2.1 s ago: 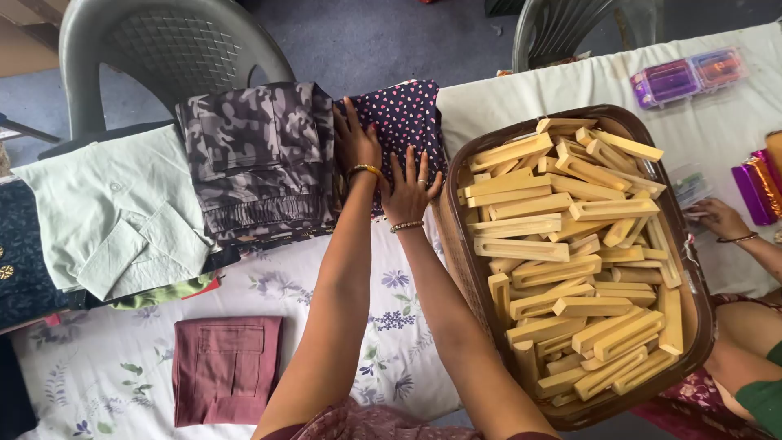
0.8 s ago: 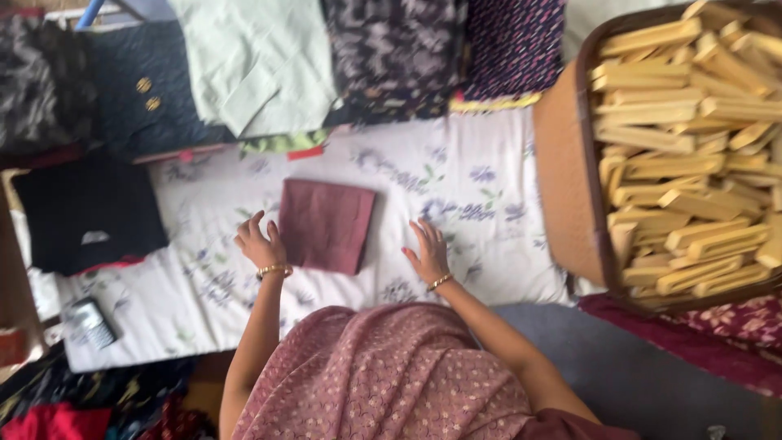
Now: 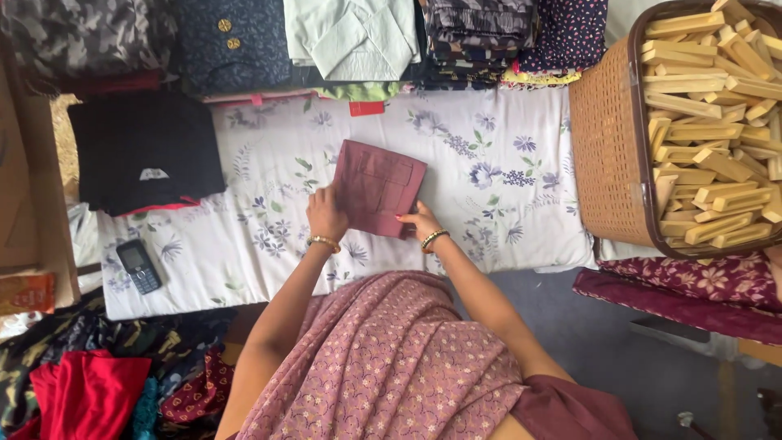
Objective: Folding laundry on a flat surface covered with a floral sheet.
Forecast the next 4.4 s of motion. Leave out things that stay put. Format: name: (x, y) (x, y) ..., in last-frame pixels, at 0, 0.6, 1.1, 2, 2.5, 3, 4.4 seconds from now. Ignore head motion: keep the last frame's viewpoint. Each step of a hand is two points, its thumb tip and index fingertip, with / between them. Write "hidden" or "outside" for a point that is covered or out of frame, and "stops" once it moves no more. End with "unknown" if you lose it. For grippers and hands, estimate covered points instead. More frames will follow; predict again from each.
folded maroon pants: (378, 187) (397, 170) (367, 188) (322, 192) (82, 140) (108, 162) (106, 152)
red T-shirt: (86, 395) (86, 395) (86, 395) (86, 395) (86, 395) (86, 395) (57, 421)
left hand: (341, 210)/(336, 181) (364, 191)/(344, 165) (328, 198)/(310, 198) (311, 200)/(317, 193) (109, 178)/(95, 170) (100, 200)/(68, 220) (105, 406)/(66, 423)
right hand: (398, 216)/(402, 203) (369, 191)/(369, 159) (398, 237)/(400, 223) (403, 208)/(400, 203) (405, 202)/(403, 203) (404, 201)/(402, 204) (409, 190)/(407, 188)

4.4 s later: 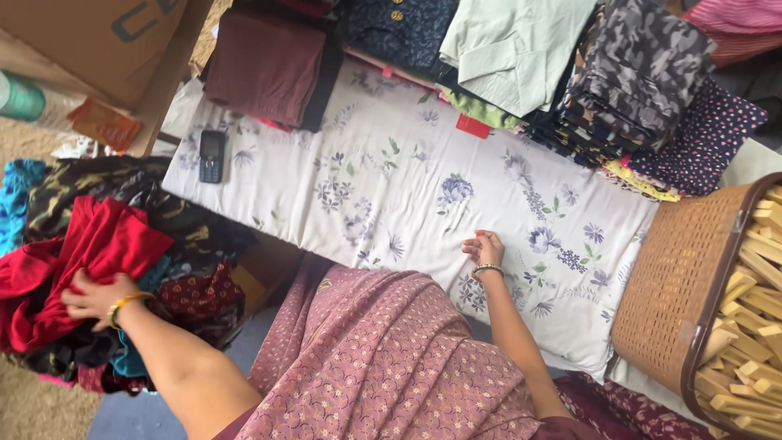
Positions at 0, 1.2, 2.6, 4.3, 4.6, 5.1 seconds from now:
red T-shirt: (79, 266) hidden (422, 189) (420, 175) (413, 173) (413, 169)
right hand: (479, 234)/(477, 231) (471, 232)/(469, 230) (501, 212)/(517, 204) unknown

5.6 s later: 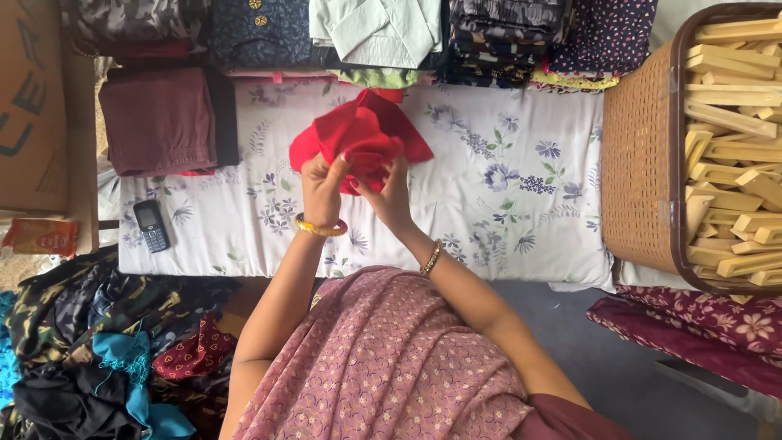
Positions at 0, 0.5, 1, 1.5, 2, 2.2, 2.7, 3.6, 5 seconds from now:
red T-shirt: (362, 139) (340, 143) (350, 152) (413, 69) (402, 150) (386, 173) (397, 185) (393, 138) (369, 130)
left hand: (346, 153)/(355, 163) (302, 153)/(302, 182) (216, 133)/(217, 128) (258, 28)/(236, 44) (315, 232)/(315, 211) (295, 261)/(295, 236) (299, 116)/(285, 105) (265, 75)/(253, 61) (264, 190)/(262, 177)
right hand: (351, 187)/(379, 153) (433, 130)/(436, 128) (560, 140)/(552, 117) (622, 64)/(625, 43) (534, 211)/(531, 204) (504, 244)/(497, 236) (495, 130)/(499, 114) (525, 88)/(542, 75) (490, 209)/(480, 191)

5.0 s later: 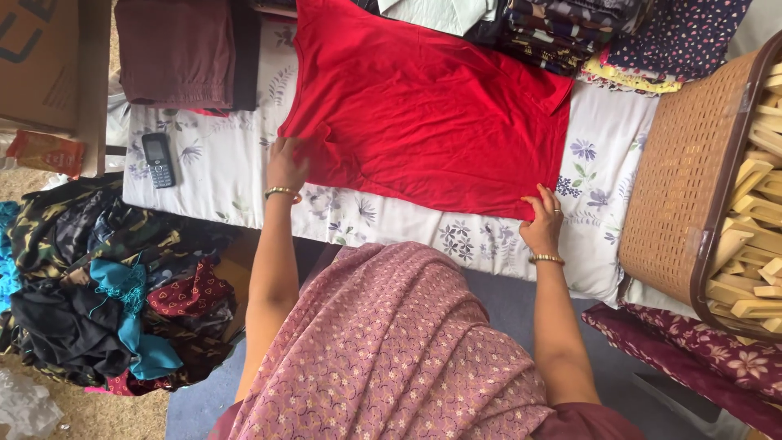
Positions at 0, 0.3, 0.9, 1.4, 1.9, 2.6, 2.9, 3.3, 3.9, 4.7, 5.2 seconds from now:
red T-shirt: (422, 116) (424, 119) (426, 103) (429, 105) (421, 119) (422, 127) (413, 123) (415, 128) (411, 142) (419, 138) (422, 157)
left hand: (301, 161)/(301, 147) (315, 158)/(303, 141) (318, 115)/(300, 79) (292, 142)/(283, 110) (273, 156)/(274, 128) (348, 170)/(349, 139) (286, 163)/(265, 148) (279, 159)/(260, 138) (386, 197)/(394, 170) (306, 104)/(298, 85) (333, 52)/(330, 48)
right hand: (529, 219)/(523, 199) (534, 217)/(533, 207) (548, 172)/(580, 153) (555, 178)/(565, 171) (564, 194)/(575, 183) (555, 173)/(569, 159) (540, 190)/(565, 178) (543, 199)/(554, 187) (436, 209)/(439, 183) (540, 166)/(554, 147) (569, 130)/(569, 120)

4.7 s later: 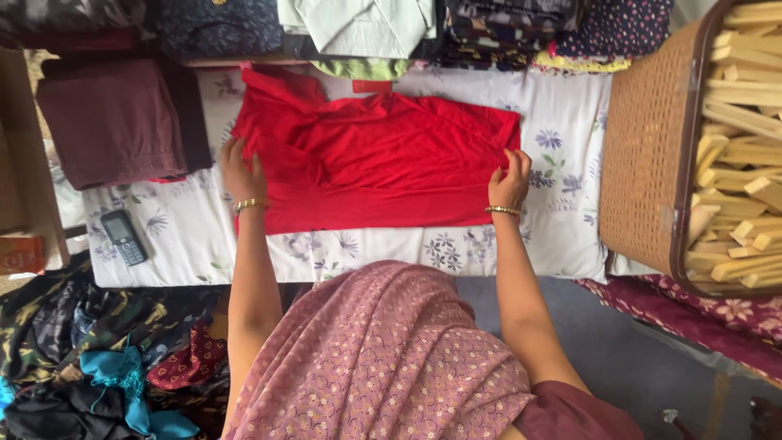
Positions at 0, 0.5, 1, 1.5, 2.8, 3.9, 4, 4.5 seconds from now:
red T-shirt: (376, 161) (385, 180) (378, 178) (373, 173) (374, 167) (357, 161) (368, 159) (368, 159)
left hand: (255, 153)/(243, 137) (274, 94)/(271, 90) (231, 127)/(224, 108) (247, 157)/(238, 138) (233, 120)/(232, 105) (278, 190)/(279, 167) (285, 200)/(289, 184) (330, 147)/(321, 110)
right hand: (497, 169)/(507, 149) (520, 127)/(518, 118) (525, 135)/(523, 128) (511, 160)/(508, 152) (497, 117)/(498, 99) (505, 159)/(513, 142) (497, 155)/(507, 137) (360, 157)/(362, 119)

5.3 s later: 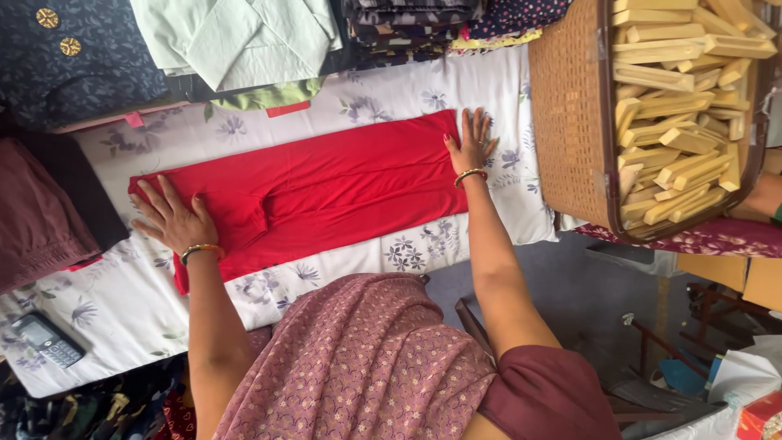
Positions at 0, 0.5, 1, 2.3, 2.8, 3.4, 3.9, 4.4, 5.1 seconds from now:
red T-shirt: (312, 196) (303, 197) (293, 211) (271, 212) (257, 214) (220, 226) (225, 223) (226, 227) (333, 202)
left hand: (198, 194)/(159, 175) (321, 209)/(309, 183) (379, 217)/(377, 202) (361, 231)/(349, 217) (340, 246)/(345, 230) (172, 297)/(156, 291) (175, 288)/(160, 293) (157, 298)/(137, 289) (286, 280)/(292, 263)
right hand: (449, 136)/(467, 111) (444, 160)/(456, 157) (406, 184)/(411, 175) (362, 220)/(353, 202) (336, 165)/(321, 161) (139, 194)/(135, 185) (131, 203)/(109, 192) (264, 205)/(252, 192) (402, 253)/(395, 252)

